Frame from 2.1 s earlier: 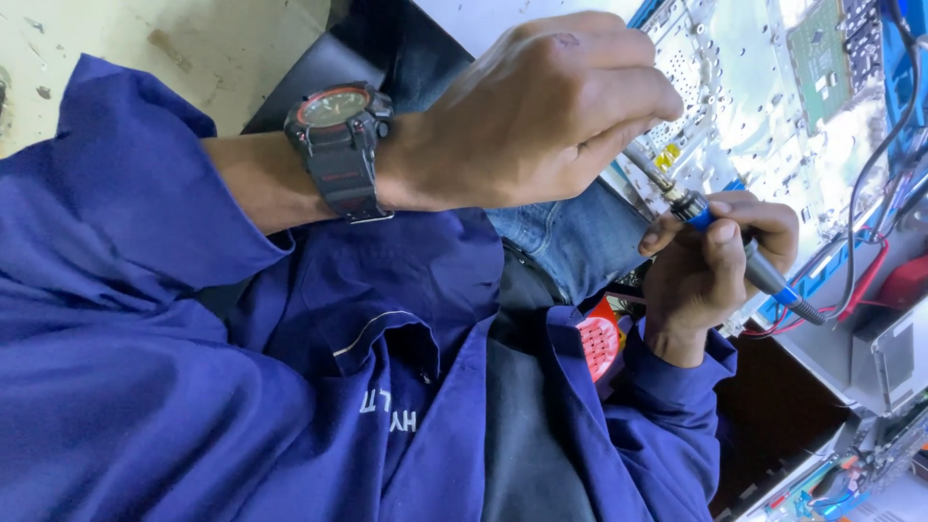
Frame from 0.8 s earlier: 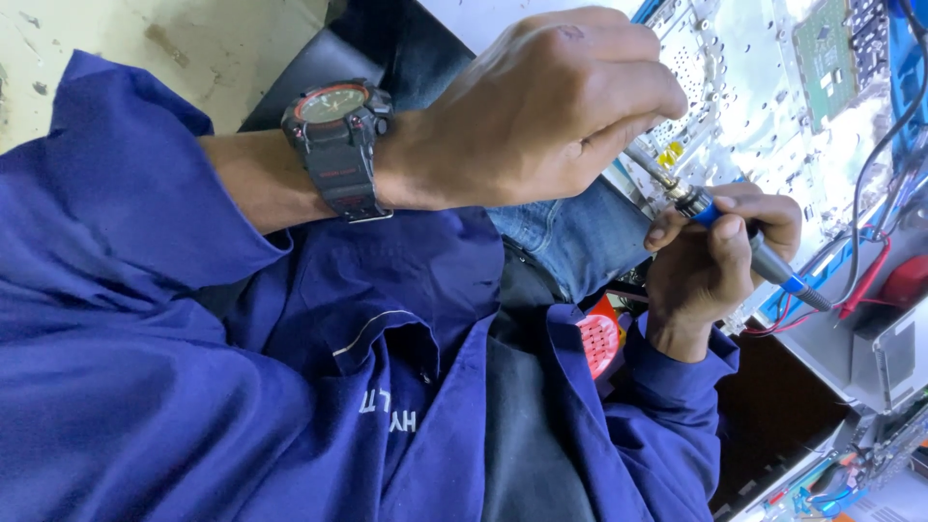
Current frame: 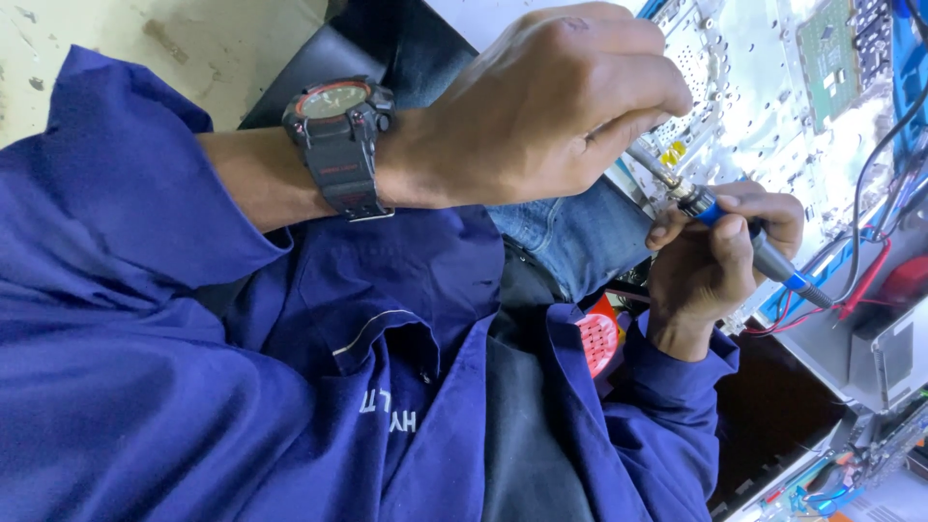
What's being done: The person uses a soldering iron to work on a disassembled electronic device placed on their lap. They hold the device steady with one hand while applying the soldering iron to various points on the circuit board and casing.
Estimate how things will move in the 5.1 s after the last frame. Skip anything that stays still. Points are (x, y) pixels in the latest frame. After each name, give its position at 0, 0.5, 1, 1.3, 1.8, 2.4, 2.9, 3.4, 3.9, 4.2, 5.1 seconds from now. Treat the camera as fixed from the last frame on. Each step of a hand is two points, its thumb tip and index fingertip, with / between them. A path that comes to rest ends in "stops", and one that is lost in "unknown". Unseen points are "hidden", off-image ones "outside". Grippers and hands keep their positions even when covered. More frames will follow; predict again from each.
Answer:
blue and black soldering iron: (713, 218) (709, 220) (730, 220) (721, 220) (707, 221) (678, 267) (672, 250) (686, 255) (680, 246) (682, 248) (694, 245)
left hand: (665, 104)/(675, 113) (661, 107)/(669, 116) (669, 84)/(664, 95) (654, 82)/(649, 98) (644, 85)/(643, 97) (657, 87)/(649, 100) (652, 99)/(644, 114) (655, 99)/(642, 111) (658, 99)/(646, 110) (656, 97)/(645, 112) (656, 101)/(650, 120)
right hand: (727, 218)/(725, 210) (717, 223)/(715, 212) (745, 220)/(742, 215) (727, 212)/(729, 211) (715, 216)/(719, 216) (679, 268)/(697, 267) (675, 255)/(694, 248) (688, 255)/(706, 249) (681, 251)/(703, 242) (684, 252)/(705, 246) (700, 247)/(716, 242)

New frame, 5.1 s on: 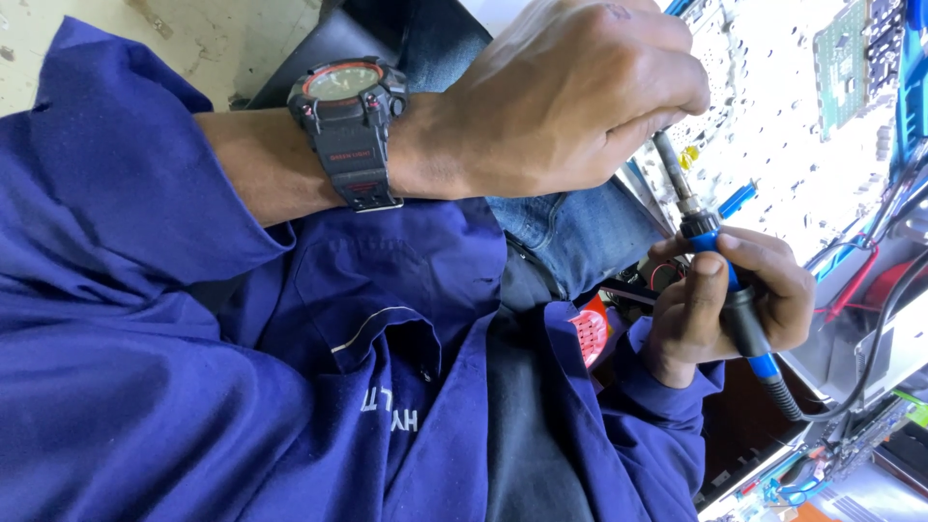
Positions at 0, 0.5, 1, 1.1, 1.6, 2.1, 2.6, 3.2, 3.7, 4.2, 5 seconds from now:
right hand: (717, 255)/(730, 250) (710, 255)/(723, 251) (719, 256)/(729, 255) (717, 253)/(727, 252) (711, 253)/(722, 249) (707, 254)/(719, 250) (702, 256)/(717, 252) (698, 256)/(714, 251) (696, 260)/(715, 254) (694, 263)/(714, 252) (707, 260)/(723, 255)

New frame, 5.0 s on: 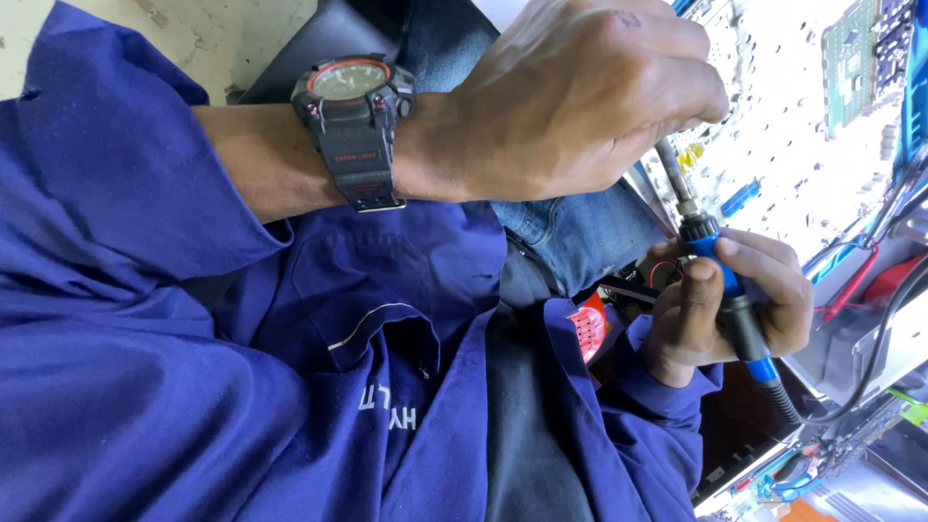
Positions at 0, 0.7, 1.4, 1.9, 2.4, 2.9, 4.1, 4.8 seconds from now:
left hand: (687, 107)/(690, 128) (666, 113)/(689, 138) (686, 103)/(686, 140) (683, 107)/(684, 139) (701, 109)/(687, 136) (708, 111)/(700, 131) (704, 112)/(692, 121) (685, 105)/(679, 122)
right hand: (712, 260)/(727, 256) (691, 262)/(716, 259) (702, 267)/(726, 263) (695, 264)/(720, 260) (702, 270)/(727, 267) (695, 268)/(720, 261) (707, 273)/(728, 269) (682, 260)/(706, 252)

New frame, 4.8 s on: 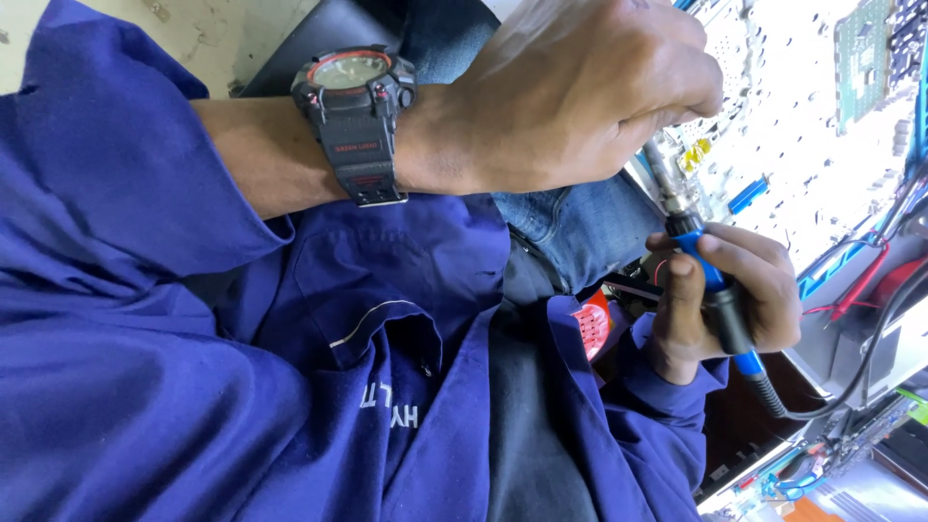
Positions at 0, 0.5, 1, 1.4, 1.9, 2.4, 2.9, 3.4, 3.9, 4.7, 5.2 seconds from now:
blue and black soldering iron: (696, 252) (712, 259) (708, 249) (706, 251) (705, 251) (707, 253) (725, 257) (748, 282) (671, 274) (664, 266) (659, 263)
small black plastic piece: hidden hidden (695, 121) (699, 116) (706, 110) (713, 103) (713, 81) (723, 63) (725, 58) (723, 64) (721, 67)
left hand: (691, 102)/(684, 119) (702, 102)/(681, 119) (717, 98)/(682, 115) (717, 103)/(700, 116) (695, 93)/(660, 119) (729, 86)/(710, 102) (722, 67)/(729, 68) (710, 44)/(749, 50) (702, 35)/(761, 28) (707, 40)/(761, 35) (708, 41)/(762, 35)
right hand: (687, 258)/(711, 251) (708, 260)/(733, 255) (701, 252)/(728, 247) (697, 258)/(723, 249) (694, 257)/(721, 248) (694, 260)/(723, 251) (711, 258)/(746, 255) (756, 298)/(777, 282) (672, 302)/(682, 283) (657, 294)/(672, 273) (651, 293)/(667, 272)

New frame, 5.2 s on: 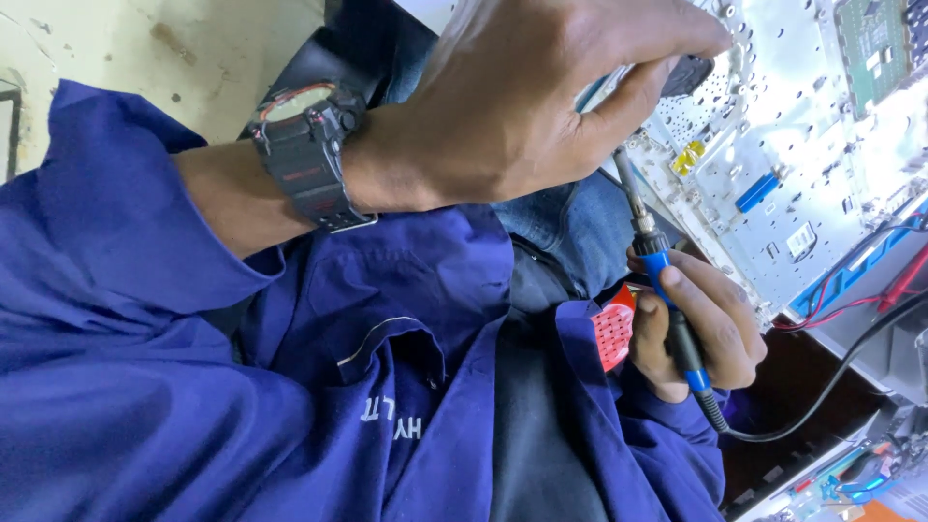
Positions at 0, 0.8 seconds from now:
blue and black soldering iron: (658, 270) (642, 286)
right hand: (651, 301)/(668, 279) (629, 310)/(653, 300)

